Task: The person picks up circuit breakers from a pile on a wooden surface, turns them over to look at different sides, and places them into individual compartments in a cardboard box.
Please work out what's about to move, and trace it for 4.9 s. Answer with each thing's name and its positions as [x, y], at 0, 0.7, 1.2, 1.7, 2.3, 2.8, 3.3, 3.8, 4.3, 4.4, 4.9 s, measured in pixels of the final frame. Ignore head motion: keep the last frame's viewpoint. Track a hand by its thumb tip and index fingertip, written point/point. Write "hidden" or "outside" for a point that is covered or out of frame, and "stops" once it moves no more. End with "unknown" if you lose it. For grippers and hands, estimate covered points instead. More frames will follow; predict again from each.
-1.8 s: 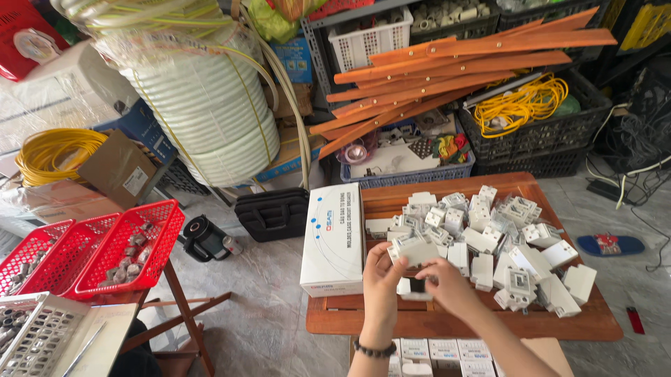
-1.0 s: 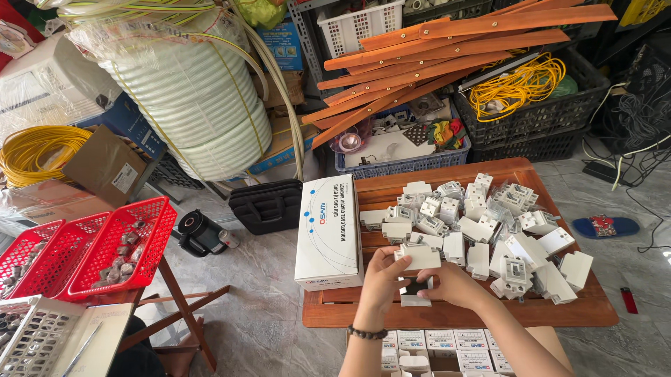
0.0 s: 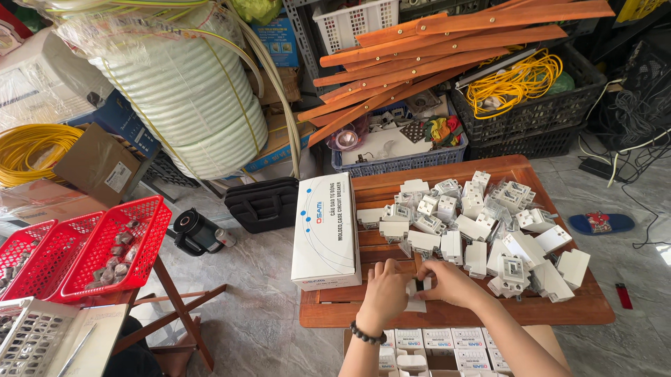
small clear bag of screws: [406, 248] [404, 251] [424, 259] [424, 260] [427, 262] [427, 262] [426, 259] [424, 264] [420, 258] stops
left hand: [401, 293]/[412, 278] [396, 257]/[410, 251] [418, 269]/[425, 249] [400, 249]/[397, 235] [420, 268]/[424, 262] [418, 264]/[419, 262] [417, 263]/[413, 262] [415, 265]/[418, 256] [408, 257]/[410, 256] stops
right hand: [414, 298]/[419, 281] [416, 284]/[420, 261] [440, 255]/[420, 243] [436, 255]/[419, 251] [441, 255]/[420, 250] [443, 258]/[422, 252] [435, 255]/[417, 251] [431, 260]/[418, 259] [433, 262]/[420, 253] [426, 268]/[421, 255] [425, 264]/[419, 257]

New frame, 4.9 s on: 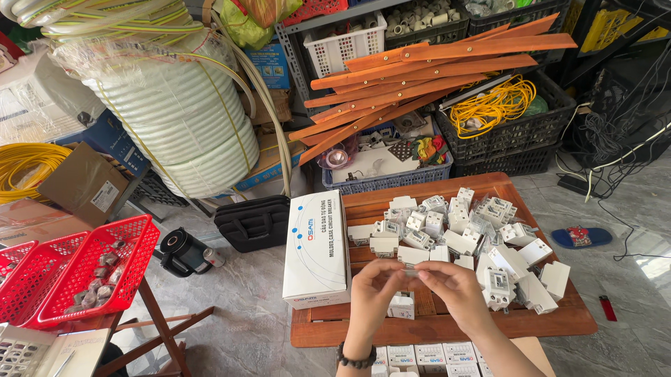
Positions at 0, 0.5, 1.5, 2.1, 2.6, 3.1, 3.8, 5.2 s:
small white breaker carton: [401, 305] [403, 304] [402, 301] [403, 304] [403, 306] [403, 307] [405, 308] [407, 320]
small clear bag of screws: [411, 269] [402, 289] hidden hidden hidden hidden hidden hidden
left hand: [402, 273]/[404, 268] [387, 280]/[398, 282] [382, 275]/[382, 267] [389, 323]/[405, 280] [394, 293]/[395, 296] [396, 295]/[396, 300] [396, 293]/[397, 294] [405, 334]/[399, 311]
right hand: [420, 276]/[414, 269] [410, 296]/[406, 300] [413, 323]/[413, 270] [415, 318]/[406, 277] [411, 294]/[407, 292] [409, 293]/[407, 293] [403, 296]/[408, 298] [414, 322]/[425, 294]

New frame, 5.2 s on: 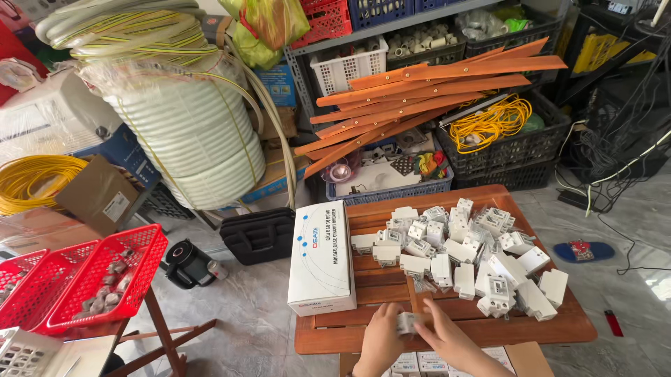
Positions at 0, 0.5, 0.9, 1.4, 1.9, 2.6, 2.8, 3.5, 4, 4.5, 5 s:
small white breaker carton: [409, 323] outside outside outside outside [435, 376] stops
small white breaker carton: hidden hidden hidden hidden hidden outside [417, 333] [416, 306] stops
white circuit breaker: [441, 270] [441, 270] [441, 270] [441, 270] [441, 270] [441, 270] [441, 270] [441, 270] [440, 267] [431, 240] [428, 261]
left hand: [407, 336]/[401, 314] outside/[423, 363] outside/[430, 361] outside/[439, 364] [433, 371]/[442, 357] outside [391, 314]/[383, 327] [429, 352]/[423, 335] [430, 341]/[431, 326] [408, 277]/[398, 250] [421, 275]/[411, 247]
right hand: [416, 324]/[426, 298] outside outside outside outside outside outside/[474, 360] [439, 331]/[420, 295] [448, 284]/[428, 264] [437, 254]/[435, 221] [435, 277]/[430, 246]

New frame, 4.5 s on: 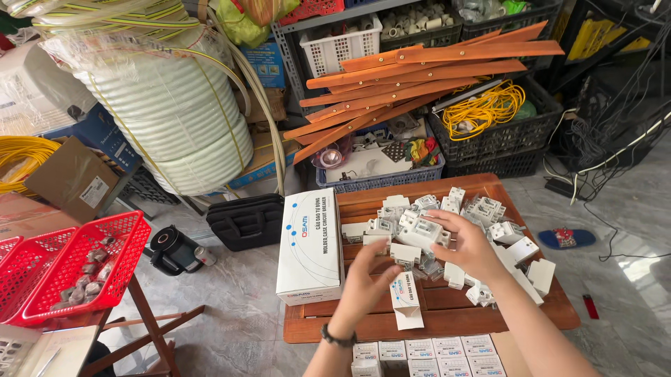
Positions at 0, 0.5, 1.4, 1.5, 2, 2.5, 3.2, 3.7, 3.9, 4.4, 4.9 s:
small white breaker carton: [405, 297] [405, 297] [405, 297] [405, 297] [405, 297] [405, 297] [405, 297] [405, 297] [405, 297] [405, 306] [405, 311]
white circuit breaker: [423, 231] [419, 254] [421, 264] [425, 263] [424, 267] [410, 272] [418, 278] [417, 278] [417, 273] [400, 257] [414, 265]
left hand: [398, 270]/[388, 242] [412, 269]/[403, 240] [428, 299]/[413, 248] [421, 280]/[417, 250] [422, 281]/[420, 254] [416, 271]/[403, 256] [401, 277]/[412, 254] [409, 285]/[408, 253] [413, 289]/[407, 259] [396, 275]/[384, 251] [399, 272]/[394, 253]
right hand: [428, 246]/[426, 212] [425, 270]/[421, 239] [431, 278]/[425, 245] [434, 277]/[425, 241] [441, 264]/[427, 239] [412, 286]/[405, 258] [413, 293]/[404, 255] [408, 291]/[417, 281] [411, 282]/[417, 257] [397, 312]/[393, 294] [407, 304]/[394, 292]

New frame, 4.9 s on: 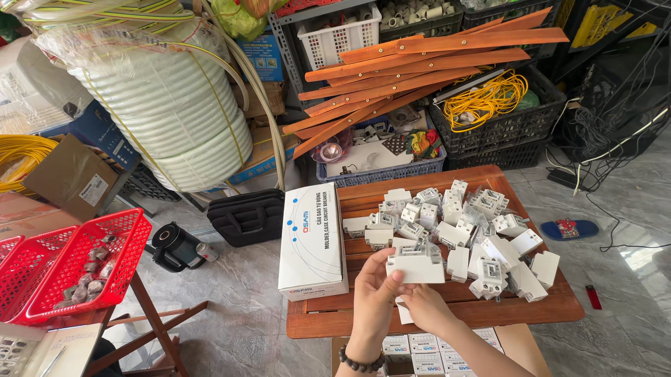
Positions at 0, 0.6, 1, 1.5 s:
right hand: [409, 300]/[396, 288] [420, 282]/[415, 277] [428, 282]/[414, 279] [425, 283]/[422, 286]

